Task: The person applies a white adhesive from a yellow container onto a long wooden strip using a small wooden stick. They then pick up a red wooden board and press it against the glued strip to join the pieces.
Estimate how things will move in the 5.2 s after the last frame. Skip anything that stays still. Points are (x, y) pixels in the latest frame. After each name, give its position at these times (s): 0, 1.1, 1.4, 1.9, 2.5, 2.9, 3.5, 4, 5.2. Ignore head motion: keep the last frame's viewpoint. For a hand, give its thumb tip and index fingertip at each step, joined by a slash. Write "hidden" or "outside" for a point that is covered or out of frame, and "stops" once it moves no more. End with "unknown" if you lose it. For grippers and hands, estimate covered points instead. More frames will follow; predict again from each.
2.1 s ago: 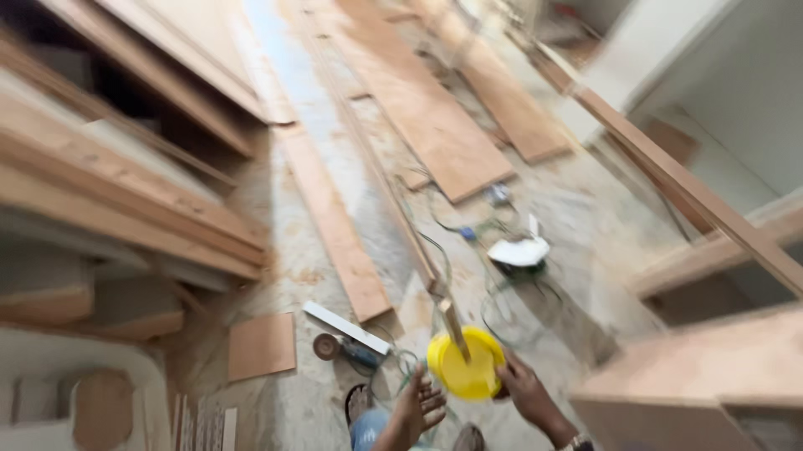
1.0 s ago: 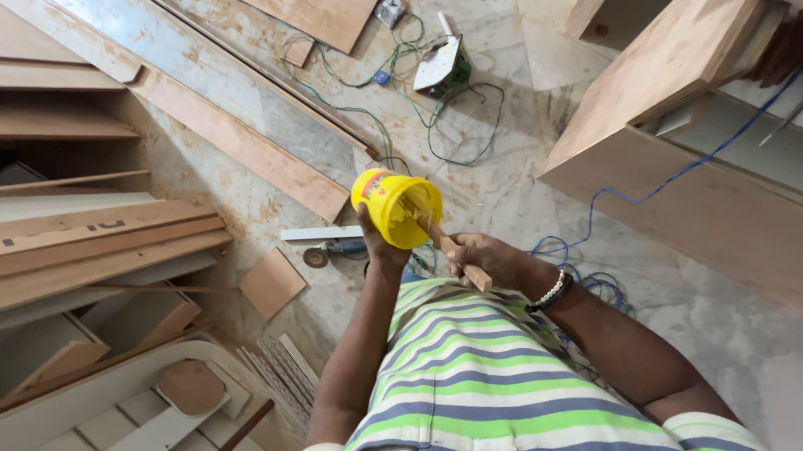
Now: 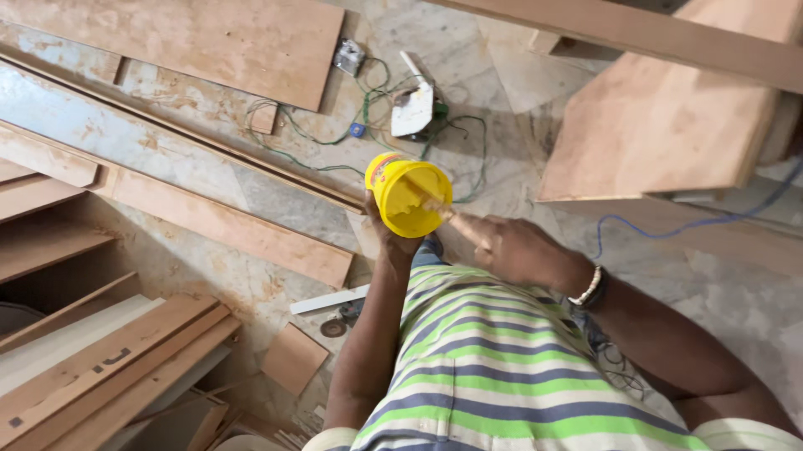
yellow glue container: (408, 194) (353, 147) (360, 128) (352, 130) (340, 128) (352, 132) (347, 136) (347, 135) (392, 135)
small wooden glue stick: (452, 218) (407, 165) (421, 141) (404, 17) (376, 21) (385, 21) (373, 18) (407, 18) (514, 42)
left hand: (365, 191)/(399, 166) (310, 157)/(340, 126) (317, 142)/(343, 104) (310, 144)/(330, 108) (295, 135)/(326, 106) (307, 134)/(344, 110) (305, 138)/(336, 114) (304, 139)/(340, 114) (346, 130)/(383, 113)
right hand: (475, 251)/(441, 205) (453, 190)/(447, 173) (475, 157)/(458, 150) (439, 30)/(424, 56) (399, 32)/(396, 51) (410, 41)/(403, 52) (387, 24)/(398, 49) (430, 43)/(427, 60) (534, 79)/(525, 92)

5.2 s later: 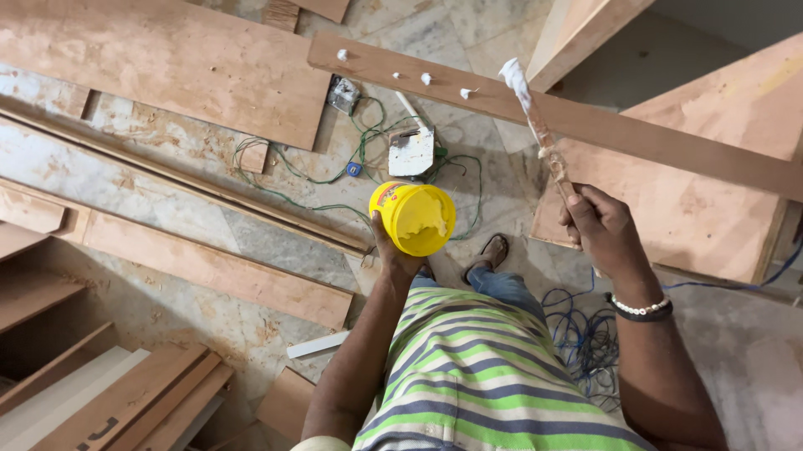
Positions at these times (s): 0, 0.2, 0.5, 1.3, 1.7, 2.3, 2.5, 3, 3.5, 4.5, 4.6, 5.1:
yellow glue container: (415, 218) (423, 217) (425, 225) (439, 268) (456, 266) (466, 292) (489, 292) (547, 314) (554, 299) (612, 337) (633, 335) (682, 334)
small wooden glue stick: (552, 160) (548, 167) (576, 157) (609, 154) (641, 179) (704, 187) (719, 199) (770, 204) outside (773, 216) (783, 221) outside
left hand: (371, 213)/(407, 195) (379, 210)/(412, 190) (381, 224)/(416, 199) (397, 277)/(422, 244) (411, 269)/(439, 239) (423, 295)/(449, 262) (449, 303)/(470, 266) (509, 324)/(527, 288) (513, 303)/(537, 272) (570, 358)/(589, 310) (594, 361)/(605, 311) (648, 361)/(656, 311)
right hand: (573, 198)/(560, 204) (569, 206)/(563, 215) (602, 199)/(588, 204) (630, 193)/(617, 193) (653, 218)/(646, 219) (717, 223)/(714, 212) (734, 228)/(733, 216) (789, 242)/(783, 225) outside (796, 261)/(784, 253) outside/(792, 246) outside

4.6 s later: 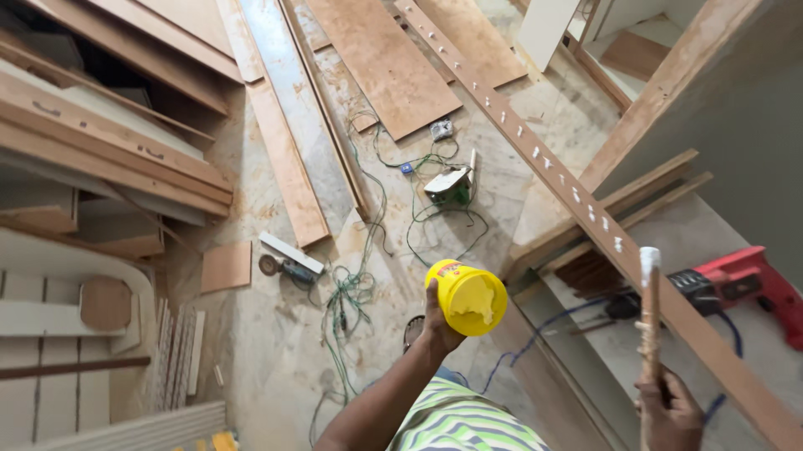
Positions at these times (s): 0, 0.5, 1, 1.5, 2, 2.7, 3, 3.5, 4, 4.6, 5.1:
yellow glue container: (468, 297) (503, 339) (493, 348) (467, 346) (512, 386) outside outside outside outside outside outside
small wooden glue stick: (649, 336) (678, 358) (658, 384) (689, 397) (723, 407) (765, 441) outside outside outside (798, 428) outside
left hand: (428, 278)/(466, 271) (462, 322)/(501, 311) (455, 325)/(494, 321) (435, 322)/(470, 321) (475, 369)/(506, 354) (521, 448)/(555, 421) outside/(563, 440) outside outside outside outside
right hand: (644, 378)/(645, 368) (675, 399)/(684, 379) (657, 429)/(664, 408) (682, 446)/(699, 430) outside/(738, 435) outside outside outside outside outside/(783, 445) outside

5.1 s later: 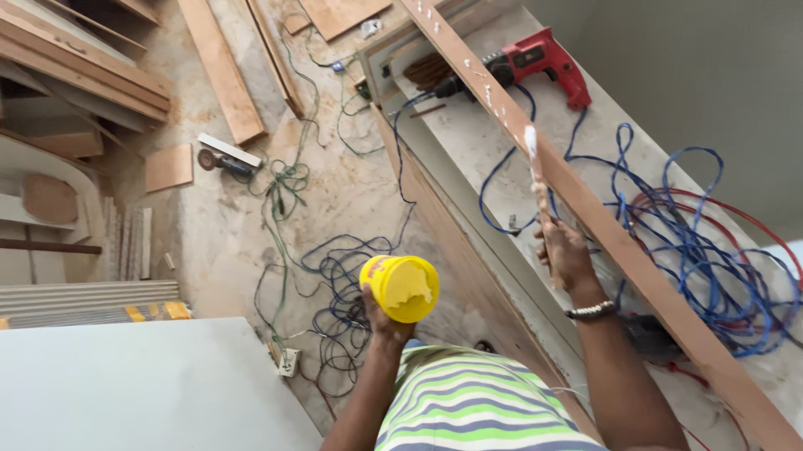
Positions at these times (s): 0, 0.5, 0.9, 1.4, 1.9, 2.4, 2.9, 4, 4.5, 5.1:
yellow glue container: (401, 288) (417, 296) (423, 306) (442, 335) (449, 340) (454, 349) (438, 391) (443, 435) (469, 443) outside
small wooden glue stick: (542, 200) (559, 242) (577, 255) (578, 270) (596, 287) (598, 304) (620, 323) (636, 352) (658, 375) (680, 427)
left hand: (361, 282)/(392, 263) (376, 286)/(410, 268) (382, 297)/(416, 279) (404, 326)/(436, 310) (410, 332)/(442, 313) (413, 336)/(450, 320) (393, 384)/(431, 359) (403, 419)/(440, 400) (429, 431)/(463, 409) outside/(490, 443)
right hand: (549, 224)/(540, 223) (566, 264)/(552, 259) (571, 283)/(566, 274) (581, 299)/(569, 282) (600, 321)/(583, 301) (604, 333)/(587, 316) (623, 347)/(608, 332) (629, 394)/(649, 371) (644, 423)/(671, 402) outside

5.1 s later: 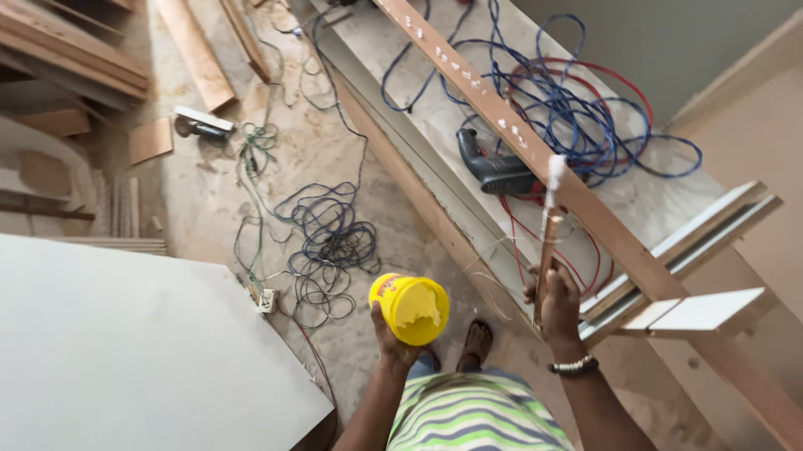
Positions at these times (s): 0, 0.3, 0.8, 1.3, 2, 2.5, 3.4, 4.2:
yellow glue container: (410, 308) (422, 316) (410, 343) (364, 418) (410, 440) (411, 431) (364, 413) (414, 386)
small wooden glue stick: (548, 236) (554, 235) (557, 245) (462, 339) outside outside (433, 430) (499, 397)
left hand: (372, 301)/(403, 282) (381, 310)/(414, 290) (367, 345)/(399, 317) (324, 434)/(350, 396) outside/(385, 412) outside/(394, 402) (319, 427)/(350, 383) (368, 409)/(390, 362)
right hand: (551, 271)/(537, 262) (556, 273)/(542, 266) (559, 277)/(547, 262) (490, 376)/(480, 362) outside outside/(493, 447) (471, 450)/(459, 442) (554, 437)/(538, 416)

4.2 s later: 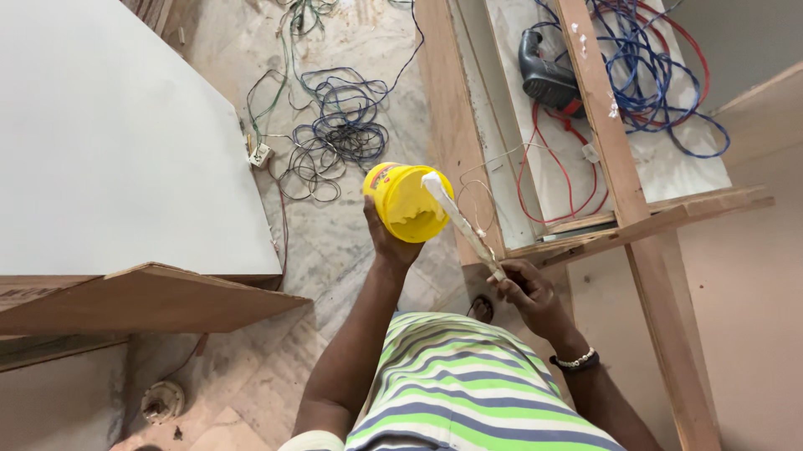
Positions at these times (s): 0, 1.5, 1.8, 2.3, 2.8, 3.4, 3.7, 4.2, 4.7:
yellow glue container: (409, 200) (446, 232) (460, 253) (466, 269) (447, 322) (434, 373) (480, 418) outside outside
small wooden glue stick: (474, 241) (681, 193) (671, 185) (683, 246) (660, 313) (664, 351) (675, 401) (677, 444) outside
left hand: (363, 196)/(399, 173) (410, 220)/(439, 206) (422, 245)/(452, 228) (430, 259)/(459, 241) (409, 308)/(443, 291) (392, 369)/(426, 343) (434, 424)/(469, 386) outside/(505, 434) outside/(519, 450)
right hand: (503, 283)/(496, 269) (704, 243)/(696, 231) (695, 220)/(693, 207) (706, 287)/(707, 267) (678, 354)/(688, 337) (675, 399)/(687, 379) (705, 448)/(702, 423) outside outside

